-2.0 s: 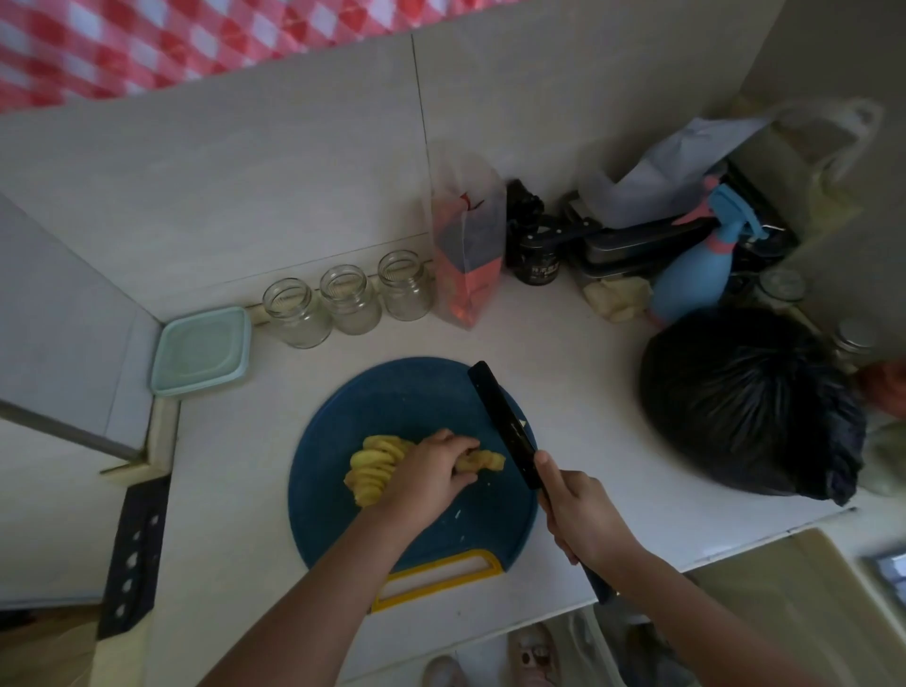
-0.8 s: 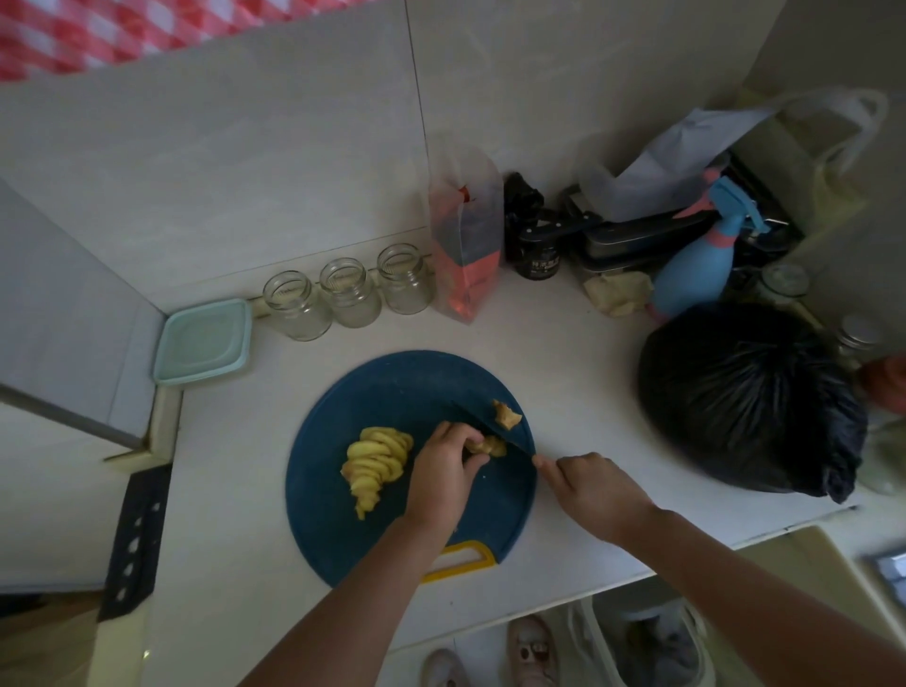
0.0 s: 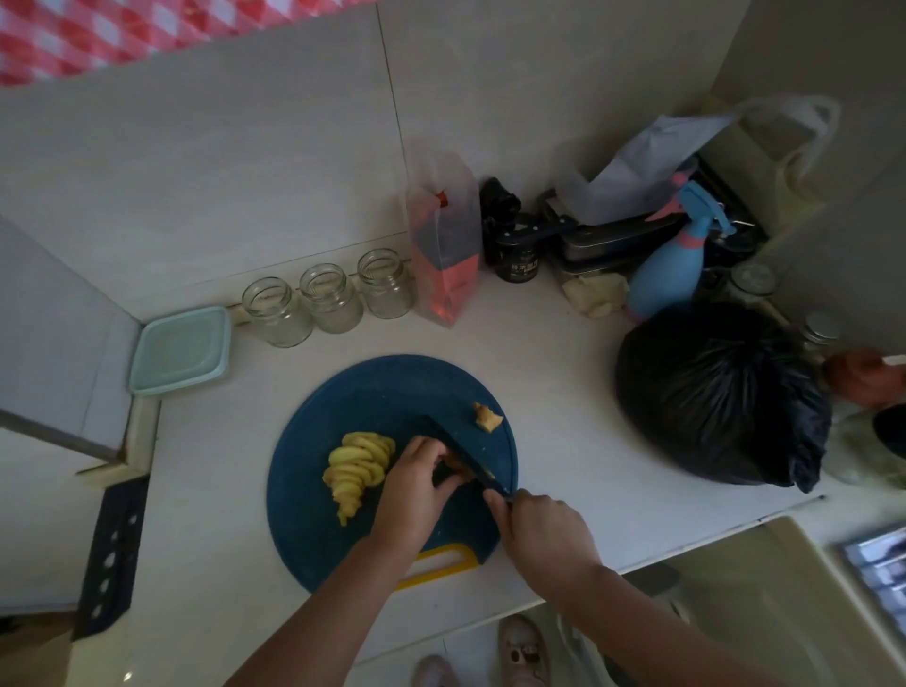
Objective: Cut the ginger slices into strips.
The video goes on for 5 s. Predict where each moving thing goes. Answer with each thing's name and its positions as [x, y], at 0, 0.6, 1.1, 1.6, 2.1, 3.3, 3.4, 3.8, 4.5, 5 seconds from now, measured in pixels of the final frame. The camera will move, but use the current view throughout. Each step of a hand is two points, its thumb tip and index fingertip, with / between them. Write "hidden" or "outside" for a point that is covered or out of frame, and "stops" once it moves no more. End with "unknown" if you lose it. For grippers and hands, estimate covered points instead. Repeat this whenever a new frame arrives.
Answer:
right hand: [485, 488]/[504, 512] [493, 479]/[515, 531] [490, 472]/[516, 528] [482, 490]/[497, 540] [481, 491]/[494, 534] [489, 479]/[517, 533] [489, 481]/[515, 535] [487, 482]/[512, 537] [484, 459]/[492, 516] [492, 464]/[501, 521]

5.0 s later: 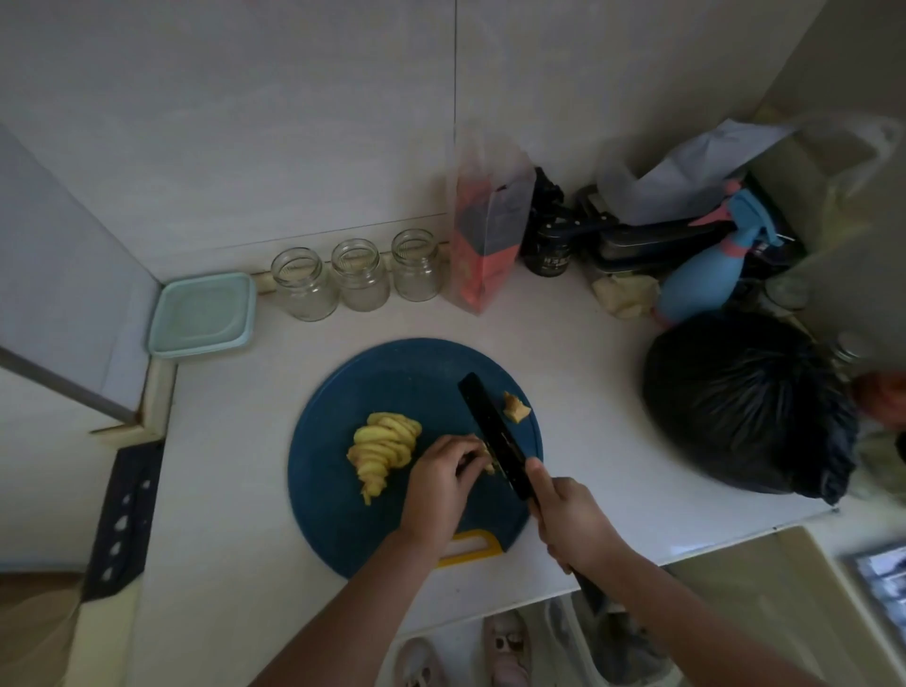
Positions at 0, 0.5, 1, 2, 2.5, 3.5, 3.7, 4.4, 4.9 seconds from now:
black kitchen knife: [510, 460] [502, 463] [499, 463] [493, 453] [499, 459] [494, 457] [492, 456] [491, 459] [540, 430]
small stack of ginger slices: [486, 462] [483, 461] [483, 461] [483, 450] [483, 459] [480, 459] [479, 456] [496, 443] [508, 465]
left hand: [482, 457]/[480, 444] [474, 448]/[475, 443] [477, 451]/[480, 445] [471, 449]/[477, 442] [470, 450]/[476, 437] [478, 465]/[479, 443] [475, 467]/[480, 444] [476, 468]/[472, 445] [519, 486]/[509, 449]
right hand: [528, 455]/[532, 511] [517, 463]/[521, 519] [513, 465]/[521, 523] [508, 454]/[513, 510] [515, 451]/[516, 510] [507, 453]/[508, 507] [505, 452]/[504, 507] [500, 457]/[503, 512] [553, 422]/[559, 480]

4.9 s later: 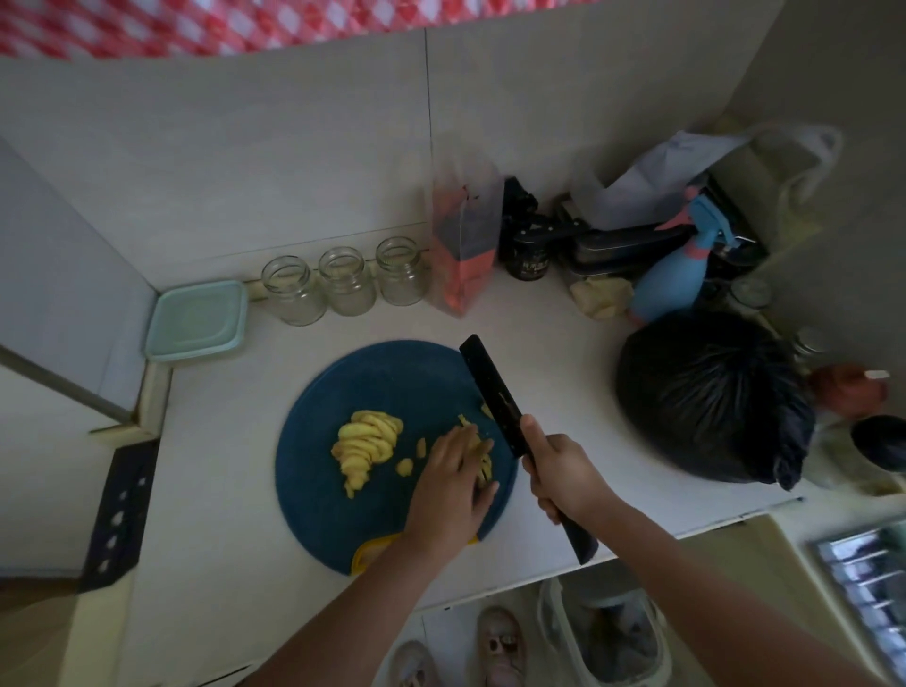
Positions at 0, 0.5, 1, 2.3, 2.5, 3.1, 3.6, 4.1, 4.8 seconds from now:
black kitchen knife: [510, 422] [499, 419] [509, 412] [541, 408] [542, 409] [480, 436] [475, 434] [483, 437] [484, 451]
small stack of ginger slices: [480, 456] [475, 452] [430, 440] [398, 429] stops
small ginger chunk: [487, 411] [487, 411] [487, 411] [497, 399] [494, 396] [464, 438] stops
left hand: [494, 478]/[486, 443] [479, 457]/[473, 425] [438, 441]/[426, 442] [509, 406]/[488, 371] [505, 402]/[492, 377] [473, 445]/[464, 433] [473, 444]/[465, 438] stops
right hand: [521, 415]/[527, 469] [514, 414]/[522, 469] [524, 411]/[530, 466] [551, 404]/[554, 460] [554, 411]/[559, 466] [497, 444]/[511, 495] [488, 442]/[506, 489] [501, 447]/[520, 499] [503, 466]/[514, 507]

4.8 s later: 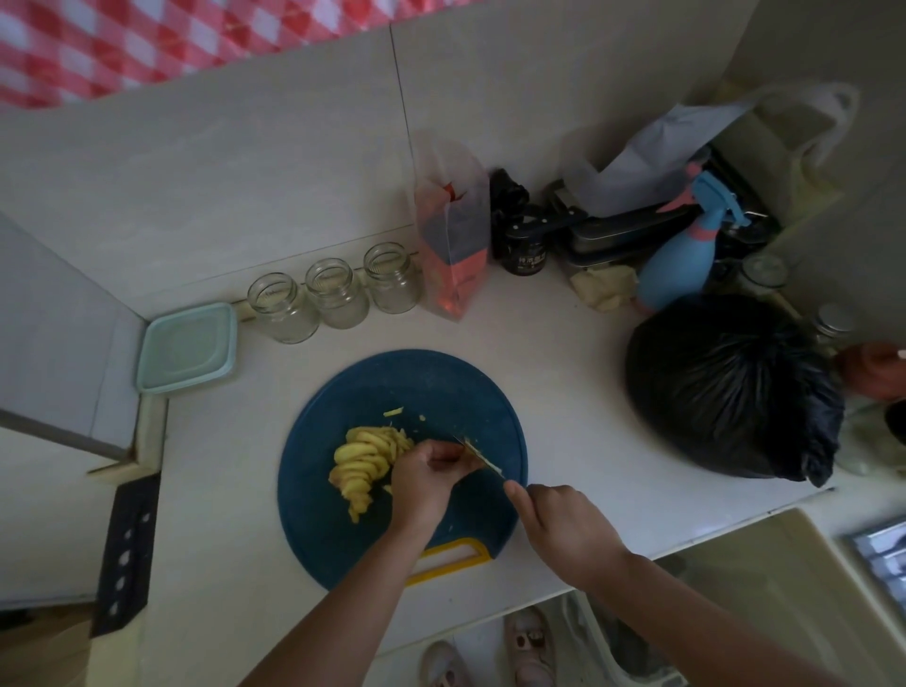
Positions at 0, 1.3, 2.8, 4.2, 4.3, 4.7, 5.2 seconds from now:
black kitchen knife: [488, 466] [476, 444] [466, 444] [479, 461] [478, 458] [470, 453] [468, 451]
right hand: [509, 484]/[525, 522] [488, 433]/[509, 480] [484, 455]/[503, 502] [498, 466]/[517, 519] [496, 465]/[503, 507] [483, 457]/[501, 504] [491, 557]/[499, 483]

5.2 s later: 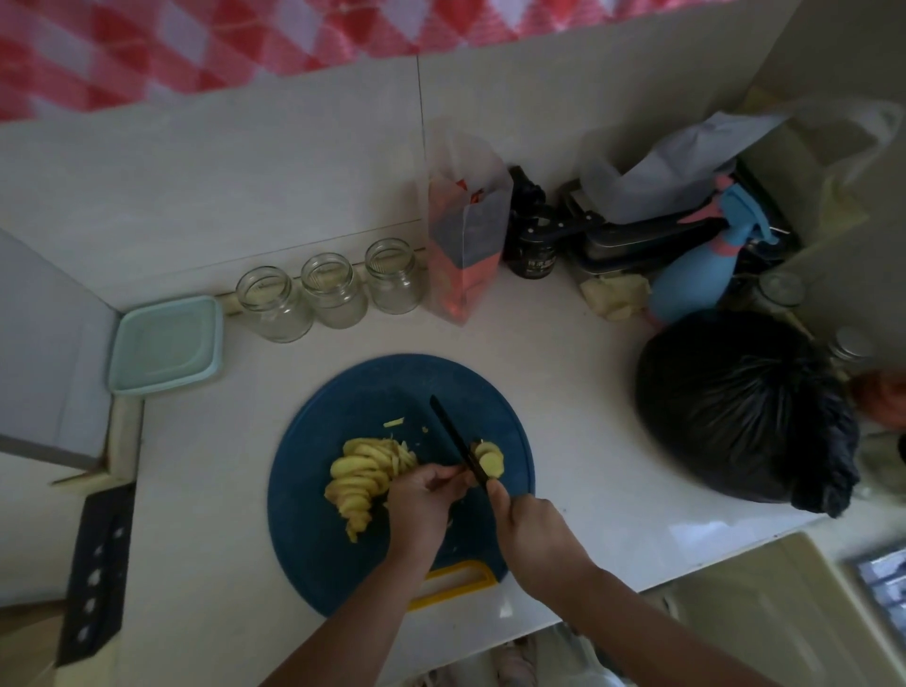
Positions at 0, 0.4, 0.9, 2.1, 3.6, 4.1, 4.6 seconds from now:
black kitchen knife: [474, 466] [465, 457] [489, 475] [495, 480] [487, 463] [497, 481] [540, 477]
right hand: [498, 581]/[506, 500] [477, 467]/[489, 515] [505, 476]/[512, 534] [512, 487]/[510, 548] [499, 466]/[498, 524] [513, 482]/[514, 537] [556, 472]/[551, 530]

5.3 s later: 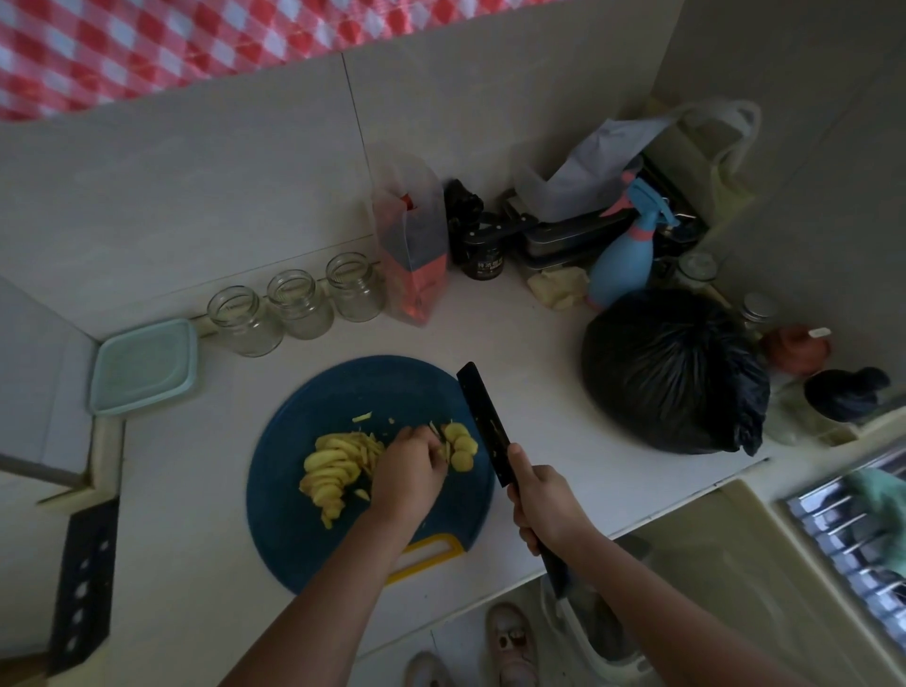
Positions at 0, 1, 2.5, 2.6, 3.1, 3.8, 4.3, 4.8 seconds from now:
black kitchen knife: [495, 443] [491, 442] [517, 443] [517, 443] [511, 438] [502, 430] [486, 435] [484, 433]
small ginger chunk: [459, 446] [459, 446] [465, 452] [465, 452] [458, 438] [456, 428] stops
left hand: [436, 451]/[435, 449] [427, 449]/[422, 455] [470, 465]/[475, 427] [471, 462]/[479, 421] [461, 450]/[462, 425] [467, 443]/[463, 409] [466, 434]/[457, 419] [460, 429]/[459, 415]
right hand: [510, 443]/[511, 496] [505, 442]/[506, 495] [531, 444]/[529, 497] [532, 443]/[530, 496] [523, 436]/[523, 487] [512, 426]/[516, 478] [493, 434]/[498, 485] [492, 432]/[495, 482]

